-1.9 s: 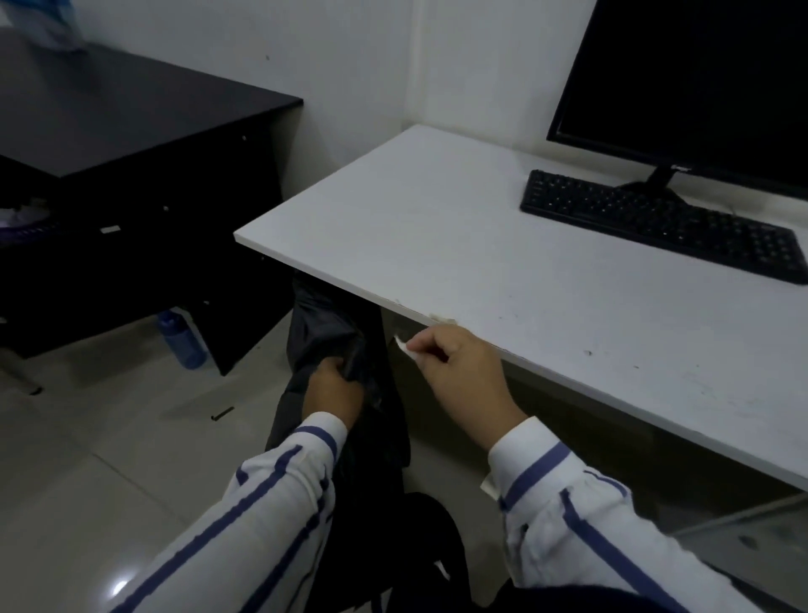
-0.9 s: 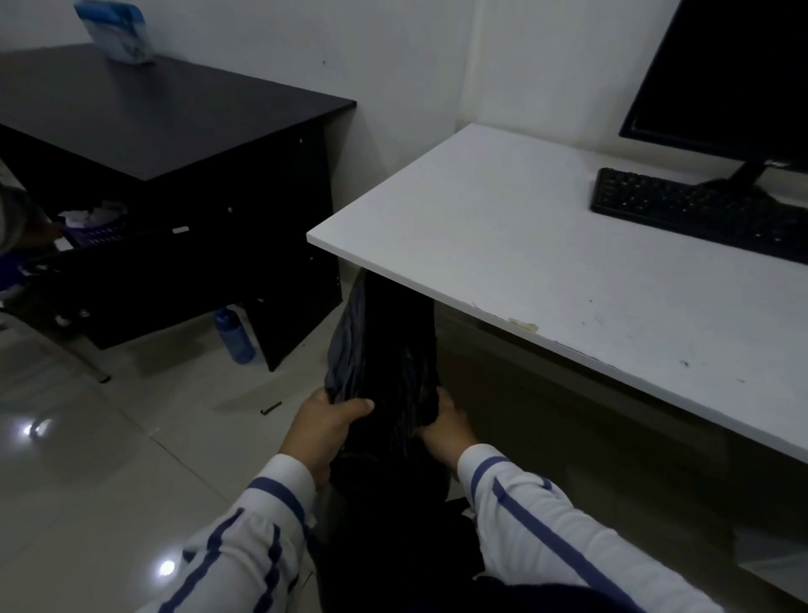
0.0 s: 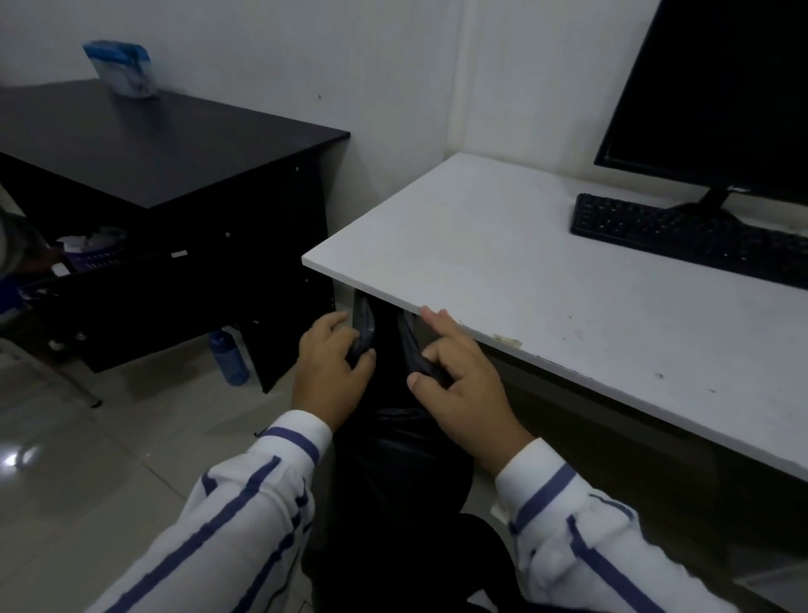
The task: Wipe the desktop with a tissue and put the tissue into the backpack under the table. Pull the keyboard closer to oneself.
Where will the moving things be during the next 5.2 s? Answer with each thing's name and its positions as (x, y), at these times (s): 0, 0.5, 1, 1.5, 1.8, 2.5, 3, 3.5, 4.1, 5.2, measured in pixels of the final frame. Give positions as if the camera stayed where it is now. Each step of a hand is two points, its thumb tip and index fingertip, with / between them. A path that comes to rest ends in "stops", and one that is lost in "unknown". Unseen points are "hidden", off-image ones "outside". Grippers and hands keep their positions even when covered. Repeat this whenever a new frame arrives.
black bag: (395, 423) (379, 401) (385, 396) (381, 394) (382, 392) (393, 393) (399, 379) (399, 382) (411, 380) (410, 361)
left hand: (367, 351)/(356, 351) (362, 333)/(364, 345) (377, 369)/(402, 319) (374, 364)/(382, 351) (385, 350)/(387, 354) (391, 326)/(392, 329) (368, 320)/(361, 324) (365, 348)/(344, 331) (397, 336)/(394, 322) (644, 299)/(630, 279)
right hand: (409, 376)/(422, 378) (393, 377)/(386, 350) (361, 337)/(369, 333) (394, 338)/(390, 329) (395, 362)/(384, 359) (396, 332)/(408, 342) (414, 362)/(423, 379) (425, 363)/(428, 383) (464, 376)/(454, 373) (708, 336)/(707, 321)

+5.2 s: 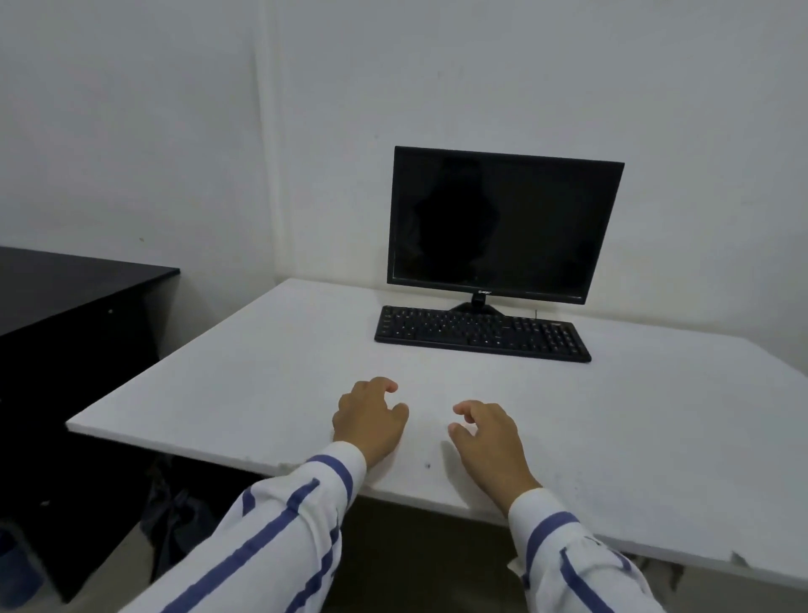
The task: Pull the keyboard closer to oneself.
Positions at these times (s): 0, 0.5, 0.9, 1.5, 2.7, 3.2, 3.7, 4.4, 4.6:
black keyboard: (481, 334) (481, 334) (481, 334) (481, 334) (478, 353) (478, 373) (482, 385) stops
left hand: (402, 396)/(395, 380) (434, 337)/(427, 331) (456, 302)/(444, 299) (437, 316)/(424, 314) (402, 324)/(380, 330) (393, 337)/(375, 345) (390, 348)/(371, 357) stops
right hand: (450, 417)/(452, 403) (469, 354)/(470, 348) (515, 322)/(516, 314) (535, 338)/(536, 334) (564, 351)/(581, 347) (577, 377)/(595, 373) (587, 387)/(604, 384) stops

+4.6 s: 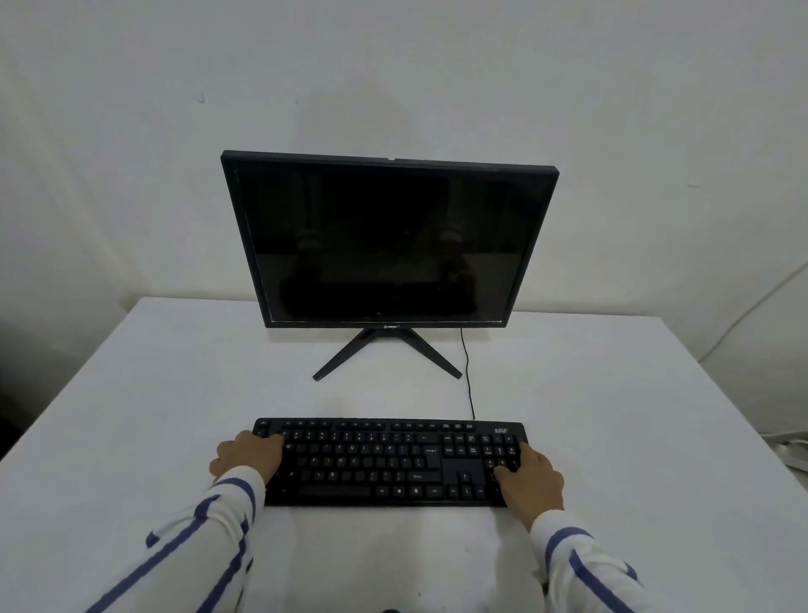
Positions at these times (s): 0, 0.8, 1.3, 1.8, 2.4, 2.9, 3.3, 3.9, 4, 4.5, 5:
left hand: (273, 439)/(251, 448) (270, 456)/(254, 464) (265, 457)/(249, 463) (261, 458)/(244, 468) (257, 450)/(248, 449) (254, 451)/(247, 455) (255, 454)/(247, 457) (257, 456)/(245, 457) (256, 457)/(245, 457) (257, 459)/(247, 460) (265, 462)/(245, 460)
right hand: (500, 466)/(519, 443) (510, 476)/(519, 457) (509, 485)/(507, 472) (509, 478)/(513, 471) (502, 467)/(505, 461) (506, 469)/(508, 455) (504, 471)/(502, 460) (507, 476)/(506, 459) stops

